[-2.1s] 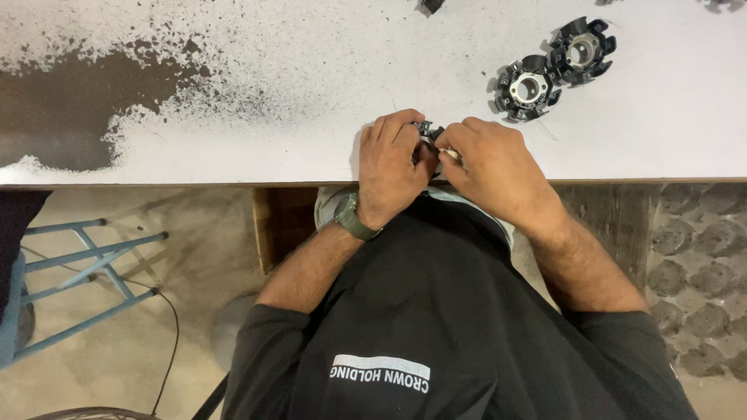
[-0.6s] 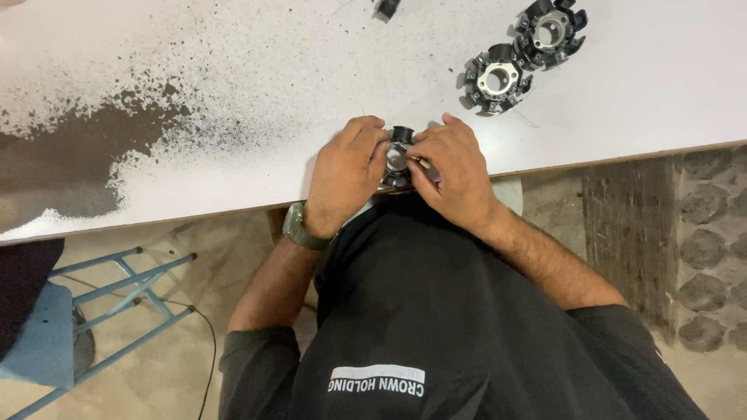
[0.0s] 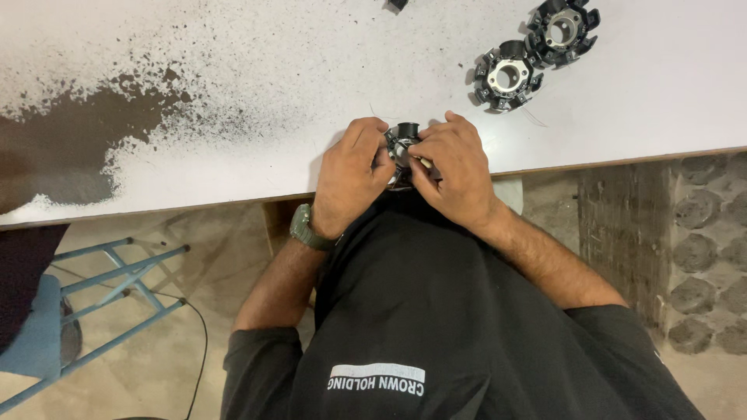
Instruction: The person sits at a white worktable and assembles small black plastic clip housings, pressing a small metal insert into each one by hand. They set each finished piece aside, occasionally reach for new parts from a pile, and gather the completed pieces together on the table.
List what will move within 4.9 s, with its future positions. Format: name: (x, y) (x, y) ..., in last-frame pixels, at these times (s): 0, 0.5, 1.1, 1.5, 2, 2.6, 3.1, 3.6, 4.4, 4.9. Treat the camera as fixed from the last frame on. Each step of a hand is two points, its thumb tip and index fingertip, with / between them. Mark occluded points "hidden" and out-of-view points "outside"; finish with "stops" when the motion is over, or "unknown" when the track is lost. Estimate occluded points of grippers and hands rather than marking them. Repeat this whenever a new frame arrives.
black stator ring with metal hub: (403, 154) (402, 151) (403, 153) (531, 55) (499, 73) outside outside outside hidden hidden
black stator ring with metal hub: (507, 77) (507, 77) (507, 77) (507, 77) (481, 86) (583, 6) outside outside hidden hidden
black stator ring with metal hub: (561, 30) (561, 30) (561, 30) (561, 30) (561, 30) (559, 18) outside hidden hidden hidden
small knife with taped handle: (425, 163) (432, 153) (441, 141) (447, 133) (447, 133) (447, 133) (457, 130) (379, 156) (204, 219) (236, 208)
left hand: (381, 151)/(380, 144) (386, 153)/(384, 144) (374, 138)/(338, 105) (370, 143)/(350, 121) (367, 143)/(356, 127) (370, 146)/(360, 132) (450, 148)/(448, 119) (390, 155)/(383, 150) (217, 212)/(201, 208) (249, 207)/(239, 205)
right hand: (413, 163)/(414, 151) (407, 150)/(407, 139) (403, 192)/(412, 168) (493, 97)/(526, 82) (465, 118)/(501, 93) (548, 31)/(598, 5) outside outside outside outside

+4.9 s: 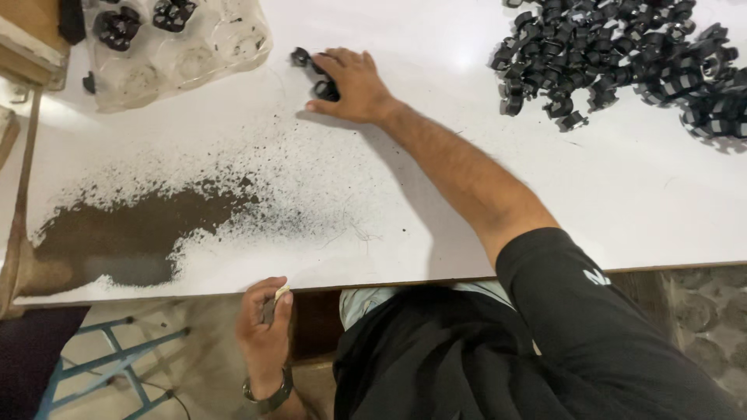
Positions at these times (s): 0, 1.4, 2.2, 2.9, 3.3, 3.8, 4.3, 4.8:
small knife with taped handle: (279, 295) (364, 263) (422, 233) (467, 220) (463, 218) (470, 214) (460, 220) (455, 238)
small bunch of black plastic housings: (321, 77) (300, 104) stops
large pile of black plastic housings: (572, 56) outside (586, 23) (586, 23) (586, 23) (586, 23) hidden hidden
black plastic housing with metal insert: hidden (181, 183) (181, 183) (181, 183) (181, 183) (248, 188) (431, 247) (444, 254)
left hand: (289, 295)/(280, 291) (372, 264)/(365, 256) (424, 240)/(420, 224) (336, 280)/(340, 266) (218, 232)/(175, 223) (271, 180)/(252, 163) (434, 261)/(432, 239) (434, 265)/(442, 247)
right hand: (286, 109)/(297, 39) outside (440, 249)/(425, 221) (466, 224)/(471, 218) (465, 221)/(467, 214) (473, 221)/(478, 210) (458, 255)/(455, 228) (442, 267)/(449, 246)

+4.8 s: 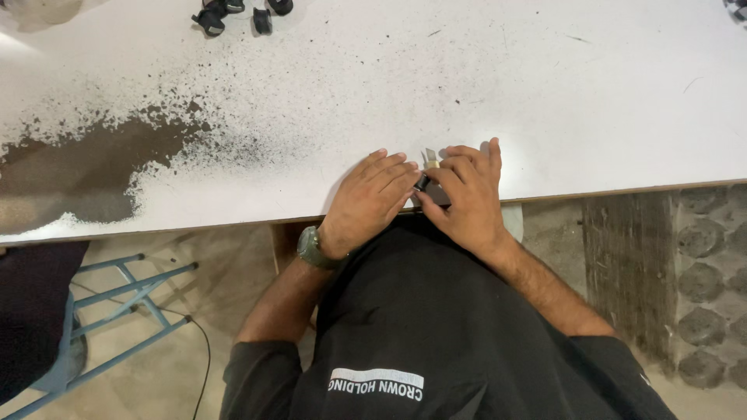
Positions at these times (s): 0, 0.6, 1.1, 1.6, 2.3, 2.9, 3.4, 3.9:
small knife with taped handle: (432, 163) (438, 199) (439, 209) (438, 210) (426, 201) (431, 165) (423, 172) (428, 172)
black plastic housing with metal insert: (421, 182) (421, 181) (422, 180) (421, 180) (417, 177) (415, 184) (411, 192) (413, 191)
left hand: (408, 194)/(417, 174) (408, 196)/(408, 185) (410, 196)/(410, 194) (411, 193)/(407, 185) (407, 195)/(407, 186) (397, 181)/(396, 174) (400, 183)/(401, 177) (403, 197)/(403, 191)
right hand: (420, 196)/(426, 173) (437, 203)/(440, 193) (430, 203)/(431, 196) (430, 205)/(433, 201) (426, 200)/(421, 196) (417, 198)/(423, 174) (414, 205)/(418, 183) (411, 205)/(422, 182)

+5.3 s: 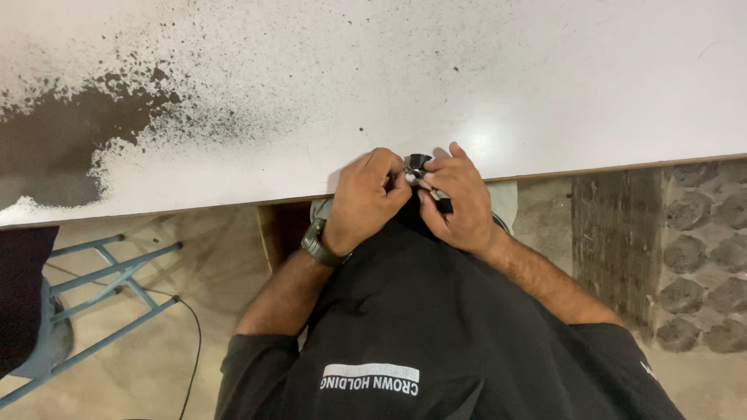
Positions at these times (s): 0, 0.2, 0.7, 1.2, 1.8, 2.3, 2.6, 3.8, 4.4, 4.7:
small knife with taped handle: (427, 187) (428, 187) (429, 183) (489, 109) (435, 136) (432, 136) (442, 140) (430, 186) (425, 192) (422, 186)
black plastic housing with metal insert: (418, 165) (418, 164) (422, 165) outside hidden hidden hidden hidden hidden hidden
left hand: (401, 175)/(394, 170) (402, 173)/(396, 170) (408, 178)/(404, 169) outside (419, 170)/(400, 148) (387, 166)/(376, 176) (398, 173)/(403, 154) (405, 168)/(405, 160) (399, 168)/(398, 163) (398, 171)/(400, 163)
right hand: (424, 190)/(426, 180) (426, 188)/(427, 180) (430, 181)/(430, 175) (494, 119)/(494, 108) (421, 178)/(423, 143) (409, 167)/(423, 146) (424, 171)/(430, 150) (419, 180)/(422, 171) (419, 184)/(422, 182) (420, 179)/(418, 178)

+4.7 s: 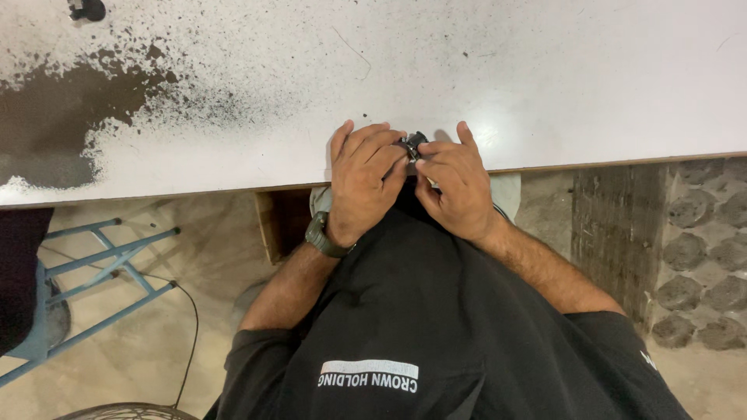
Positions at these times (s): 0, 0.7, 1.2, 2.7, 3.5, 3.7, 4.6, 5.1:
small knife with taped handle: (425, 176) (444, 124) (435, 127) (430, 176) (494, 100) (459, 118) (436, 132) (430, 133)
black plastic housing with metal insert: (88, 9) (88, 9) (88, 9) hidden (140, 13) (304, 99) (410, 163) (415, 160)
left hand: (401, 160)/(403, 152) (396, 152)/(387, 128) (390, 153)/(389, 146) (407, 160)/(401, 158) outside (334, 87)/(316, 78) (399, 175)/(395, 166) (366, 154)/(351, 146)
right hand: (423, 169)/(422, 167) (427, 160)/(432, 133) (414, 161)/(426, 142) (426, 170)/(425, 165) (494, 117)/(490, 110) (461, 139)/(451, 128) (413, 168)/(426, 140) (404, 165)/(422, 145)

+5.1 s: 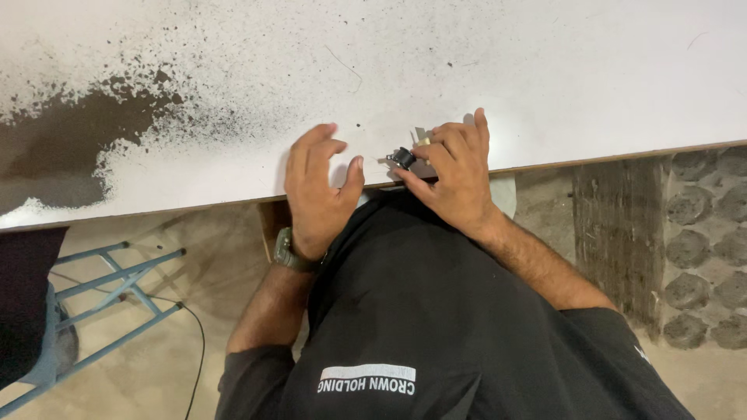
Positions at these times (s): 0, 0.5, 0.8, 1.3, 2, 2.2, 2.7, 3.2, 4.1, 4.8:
small knife with taped handle: (423, 140) (417, 169) (420, 181) (417, 182) (409, 181) (409, 181) (417, 131) (410, 140) (407, 145) (418, 192)
left hand: (361, 162)/(346, 154) (393, 174)/(384, 160) (392, 173)/(390, 166) (395, 171)/(394, 170) (387, 172)/(386, 168) (388, 173)/(386, 169) (373, 166)/(371, 137) (373, 171)/(376, 162) (382, 169)/(382, 161) (383, 177)/(378, 173)
right hand: (400, 172)/(416, 151) (417, 179)/(416, 171) (414, 179)/(415, 171) (412, 181)/(414, 175) (410, 184)/(410, 184) (410, 181)/(408, 182) (402, 175)/(408, 147) (395, 176)/(402, 152) (395, 182)/(400, 156) (410, 187)/(408, 180)

